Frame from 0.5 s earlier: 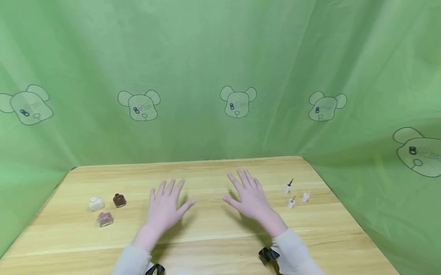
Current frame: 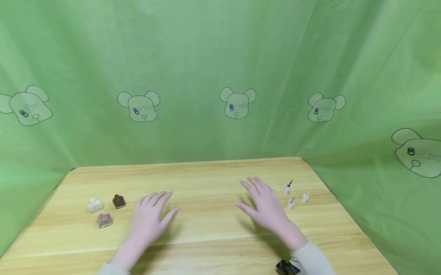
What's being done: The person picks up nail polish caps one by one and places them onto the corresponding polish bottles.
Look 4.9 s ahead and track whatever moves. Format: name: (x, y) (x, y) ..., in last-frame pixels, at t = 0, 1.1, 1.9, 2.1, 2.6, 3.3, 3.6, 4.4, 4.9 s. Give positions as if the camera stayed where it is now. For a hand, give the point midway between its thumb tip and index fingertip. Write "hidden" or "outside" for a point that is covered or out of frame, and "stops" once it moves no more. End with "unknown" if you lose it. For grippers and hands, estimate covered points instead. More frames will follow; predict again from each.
mauve nail polish bottle: (104, 221) (104, 221) (104, 221) (104, 221) (104, 221) (105, 220) (107, 221) (118, 220) (133, 215)
left hand: (186, 198) (138, 201) (113, 205) (113, 208) (118, 215) (119, 216) (121, 218) (131, 217) (146, 211)
right hand: (250, 190) (288, 189) (302, 187) (304, 187) (303, 191) (300, 198) (300, 201) (299, 202) (291, 202)

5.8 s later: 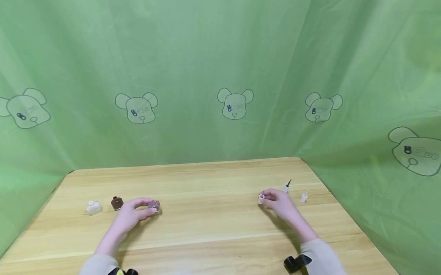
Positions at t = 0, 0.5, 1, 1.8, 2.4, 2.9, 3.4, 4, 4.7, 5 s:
mauve nail polish bottle: (154, 206) (167, 203) (182, 202) (197, 201) (200, 199) (202, 199) (206, 201) (208, 202) (210, 204) (211, 204)
white cap with mauve brush: (261, 199) (250, 196) (242, 193) (231, 193) (225, 191) (226, 192) (224, 193) (224, 193) (221, 197) (219, 199)
left hand: (168, 203) (179, 199) (195, 199) (210, 198) (214, 197) (217, 198) (221, 200) (223, 200) (226, 203) (226, 203)
right hand: (270, 197) (259, 195) (251, 192) (240, 192) (234, 192) (234, 192) (232, 193) (231, 194) (228, 197) (227, 200)

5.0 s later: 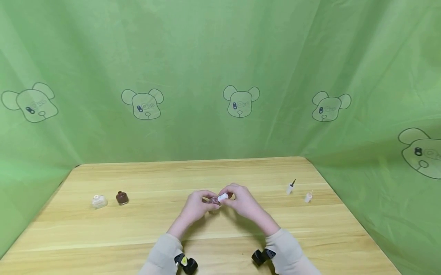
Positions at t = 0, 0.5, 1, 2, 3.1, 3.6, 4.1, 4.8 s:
mauve nail polish bottle: (214, 202) (214, 202) (214, 202) (216, 204) (218, 206) (220, 204) stops
right hand: (230, 198) (230, 193) (228, 191) (230, 193) (232, 195) (233, 185) (234, 191) (237, 191)

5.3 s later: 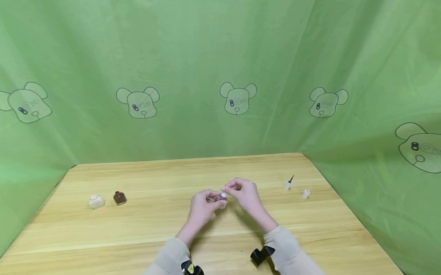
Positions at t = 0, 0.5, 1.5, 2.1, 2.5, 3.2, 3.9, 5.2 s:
mauve nail polish bottle: (221, 201) (219, 199) (188, 181) (172, 180) (167, 181) (164, 174) stops
white cap with mauve brush: (224, 192) (223, 192) (190, 173) (173, 173) (167, 174) (163, 167) stops
left hand: (234, 197) (233, 196) (202, 178) (186, 177) (180, 177) (176, 171) stops
right hand: (235, 188) (234, 186) (261, 166) (293, 156) (311, 155) (334, 167) (329, 184) (314, 190)

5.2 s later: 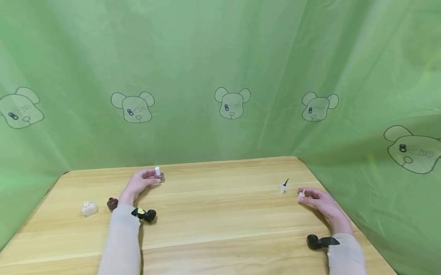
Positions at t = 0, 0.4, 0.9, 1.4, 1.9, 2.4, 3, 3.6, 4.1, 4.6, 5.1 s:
white cap with pale brush: (301, 196) (301, 196) (301, 196) (300, 199) (296, 200) (287, 198) (268, 199) (254, 201) (246, 202) (242, 204) (240, 205)
left hand: (170, 175) (168, 174) (165, 176) (164, 181) (163, 186) (156, 185) (122, 183) (98, 192) (98, 201) (102, 204) (104, 204)
right hand: (308, 192) (308, 192) (308, 194) (309, 197) (305, 198) (296, 196) (278, 197) (263, 200) (256, 202) (251, 205) (250, 206)

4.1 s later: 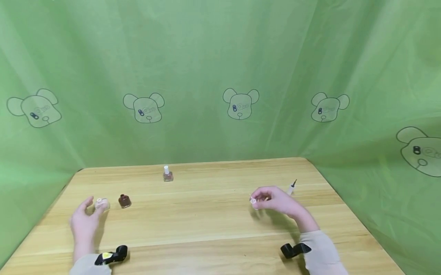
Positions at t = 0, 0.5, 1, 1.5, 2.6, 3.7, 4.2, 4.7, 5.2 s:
white cap with pale brush: (254, 202) (249, 204) (247, 205) (245, 206) (243, 202) (237, 195) (236, 193) stops
white nail polish bottle: (102, 204) (102, 204) (105, 203) (108, 198) (121, 185) (178, 183) (194, 188) (199, 192) (206, 197)
left hand: (110, 198) (114, 200) (116, 201) (120, 194) (133, 182) (190, 181) (206, 187) (211, 190) (217, 196)
right hand: (263, 202) (258, 205) (257, 206) (256, 207) (252, 203) (245, 195) (244, 194) (242, 193) (240, 191)

